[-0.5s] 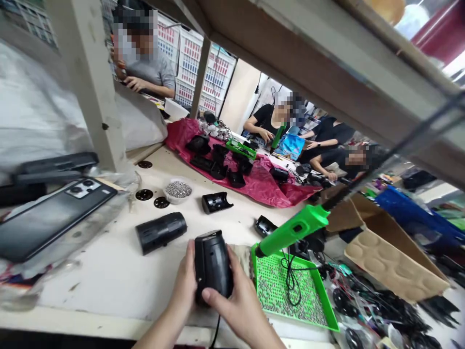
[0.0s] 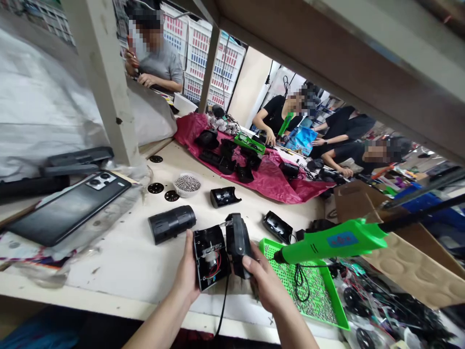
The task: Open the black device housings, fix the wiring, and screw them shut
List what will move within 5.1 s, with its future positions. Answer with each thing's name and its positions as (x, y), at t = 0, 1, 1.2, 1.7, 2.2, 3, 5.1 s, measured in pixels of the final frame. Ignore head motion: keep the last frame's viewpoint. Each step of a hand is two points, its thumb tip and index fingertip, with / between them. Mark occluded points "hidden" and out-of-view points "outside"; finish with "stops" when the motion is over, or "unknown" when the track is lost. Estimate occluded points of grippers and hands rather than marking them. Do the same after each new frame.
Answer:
black housing half with wiring and power cord: (211, 258) (199, 264) (197, 265) (199, 266) (199, 265) (197, 259) (211, 274)
black curved housing cover: (238, 245) (244, 223) (236, 225) (235, 230) stops
clear faceted plastic lens: hidden (202, 206) (202, 206) (202, 206) (202, 206) (200, 206) (215, 240)
left hand: (195, 230)/(216, 232) (183, 239)/(206, 233) (180, 241)/(206, 238) (183, 239)/(211, 239) (182, 240)/(207, 238) (186, 237)/(202, 230) (206, 239)/(219, 244)
right hand: (242, 254)/(237, 238) (235, 236)/(250, 214) (231, 242)/(248, 215) (233, 243)/(248, 221) (233, 241)/(245, 222) (197, 218)/(199, 201) (227, 244)/(215, 237)

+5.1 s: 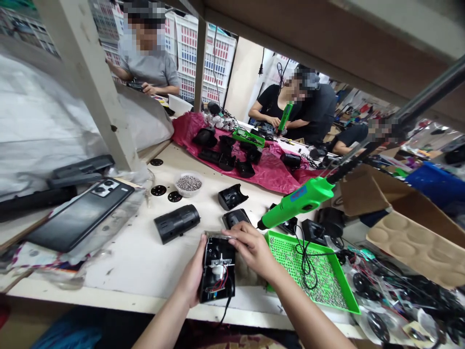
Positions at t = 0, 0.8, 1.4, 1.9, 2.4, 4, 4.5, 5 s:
black housing half with wiring and power cord: (218, 269) (218, 274) (224, 269) (226, 262) (214, 251) (207, 247) (227, 252) (221, 251)
clear faceted plastic lens: (218, 236) (222, 240) (225, 247) (223, 233) (209, 228) (200, 223) (225, 228) (217, 229)
left hand: (210, 235)/(224, 239) (212, 235)/(222, 237) (224, 248)/(222, 240) (213, 232)/(225, 233) (193, 227)/(218, 228) (192, 221)/(199, 218) (221, 227)/(217, 221) (222, 265)/(204, 229)
right hand: (230, 239)/(218, 233) (225, 245)/(220, 230) (235, 258)/(219, 228) (240, 236)/(228, 220) (237, 257)/(229, 240) (275, 293)/(267, 297) (270, 255)/(266, 256) (244, 247)/(235, 239)

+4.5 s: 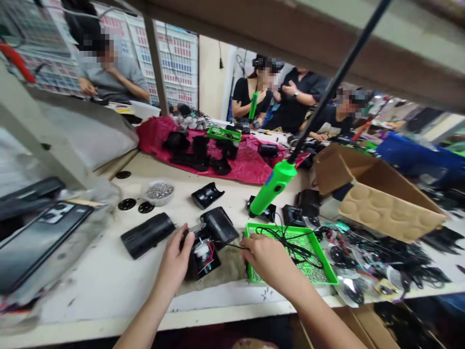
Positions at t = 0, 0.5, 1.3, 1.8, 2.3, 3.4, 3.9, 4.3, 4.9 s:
clear faceted plastic lens: (197, 231) (187, 234) (191, 232) (192, 233) (195, 236) (198, 232) stops
left hand: (192, 231)/(191, 226) (197, 270)/(173, 237) (197, 268)/(177, 235) (195, 272)/(178, 236) (205, 273)/(180, 239) (206, 272)/(185, 233) (206, 271)/(182, 234) (207, 271)/(185, 234) (196, 261)/(185, 234)
right hand: (244, 249)/(242, 250) (216, 247)/(207, 241) (213, 246)/(208, 243) (205, 246)/(208, 250) (208, 254)/(212, 259) (213, 248)/(215, 255) (209, 249)/(212, 254) (209, 249)/(211, 253) (222, 254)/(221, 250)

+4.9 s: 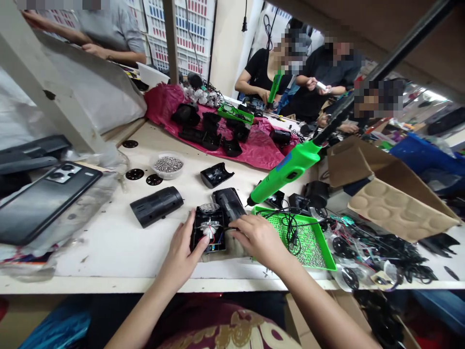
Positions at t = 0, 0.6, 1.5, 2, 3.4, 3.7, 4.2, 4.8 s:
black housing half with wiring and power cord: (209, 231) (212, 231) (210, 224) (214, 223) (217, 225) (217, 225) (212, 224) (212, 227)
left hand: (206, 235)/(195, 209) (207, 238)/(195, 210) (216, 243)/(217, 238) (217, 243)/(221, 239) (213, 244)/(218, 242) (215, 244)/(220, 242) (214, 245)/(218, 240) (213, 244)/(218, 239)
right hand: (231, 231)/(231, 228) (231, 238)/(233, 244) (247, 228)/(242, 226) (234, 232)/(234, 232) (235, 246)/(230, 247) (235, 251)/(228, 248) (234, 218)/(233, 217) (225, 218)/(226, 225)

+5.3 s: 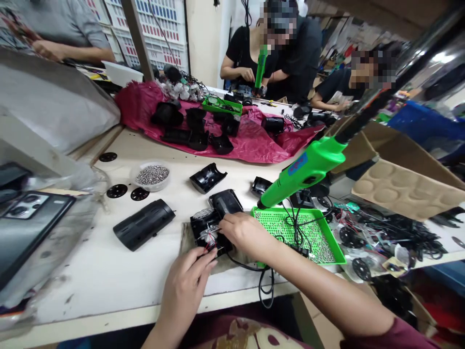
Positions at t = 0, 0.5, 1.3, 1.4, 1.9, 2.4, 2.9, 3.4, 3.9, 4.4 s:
black housing half with wiring and power cord: (210, 234) (209, 232) (207, 236) (208, 239) (208, 239) (208, 239) (208, 239) (212, 244) (220, 246) (225, 242)
black curved housing cover: (226, 205) (226, 205) (225, 208) (225, 208) (226, 209) (234, 216) (209, 236) (215, 237) (222, 239) (227, 235)
clear faceted plastic lens: (203, 214) (202, 214) (195, 219) (194, 219) (194, 219) (194, 219) hidden hidden hidden hidden
left hand: (212, 261)/(216, 251) (211, 262)/(216, 252) (195, 278)/(204, 267) (192, 274)/(199, 266) (194, 263)/(186, 240) (188, 261)/(182, 240) (181, 264)/(170, 241) (193, 253)/(176, 228) (203, 242)/(190, 220) (212, 242)/(200, 216)
right hand: (224, 228)/(223, 232) (231, 255)/(226, 255) (227, 228)/(234, 203) (228, 228)/(234, 203) (229, 228)/(234, 202) (235, 242)/(246, 210) (207, 270)/(212, 236) (217, 269)/(218, 234) (225, 269)/(228, 235) (232, 265)/(235, 232)

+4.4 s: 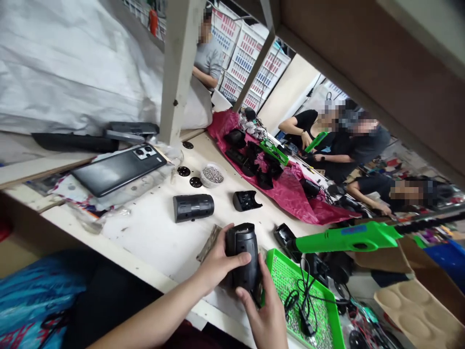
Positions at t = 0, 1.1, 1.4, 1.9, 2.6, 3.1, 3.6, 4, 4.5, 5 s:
black housing half with wiring and power cord: (238, 262) (237, 259) (239, 259) (237, 255) (234, 257) (232, 255) (230, 257) (232, 257) (236, 262) (235, 261)
left hand: (250, 252)/(235, 225) (250, 244)/(236, 229) (251, 246)/(235, 228) (250, 245)/(236, 226) (250, 245)/(239, 229) (250, 236)/(239, 227) (252, 242)/(238, 228) (253, 241)/(238, 226) unknown
right hand: (242, 287)/(260, 258) (240, 282)/(258, 255) (246, 283)/(261, 257) (240, 279)/(257, 254) (239, 280)/(256, 256) (235, 273)/(261, 245) (231, 282)/(261, 245) (232, 280)/(261, 245) (242, 274)/(260, 248) (233, 282)/(260, 249)

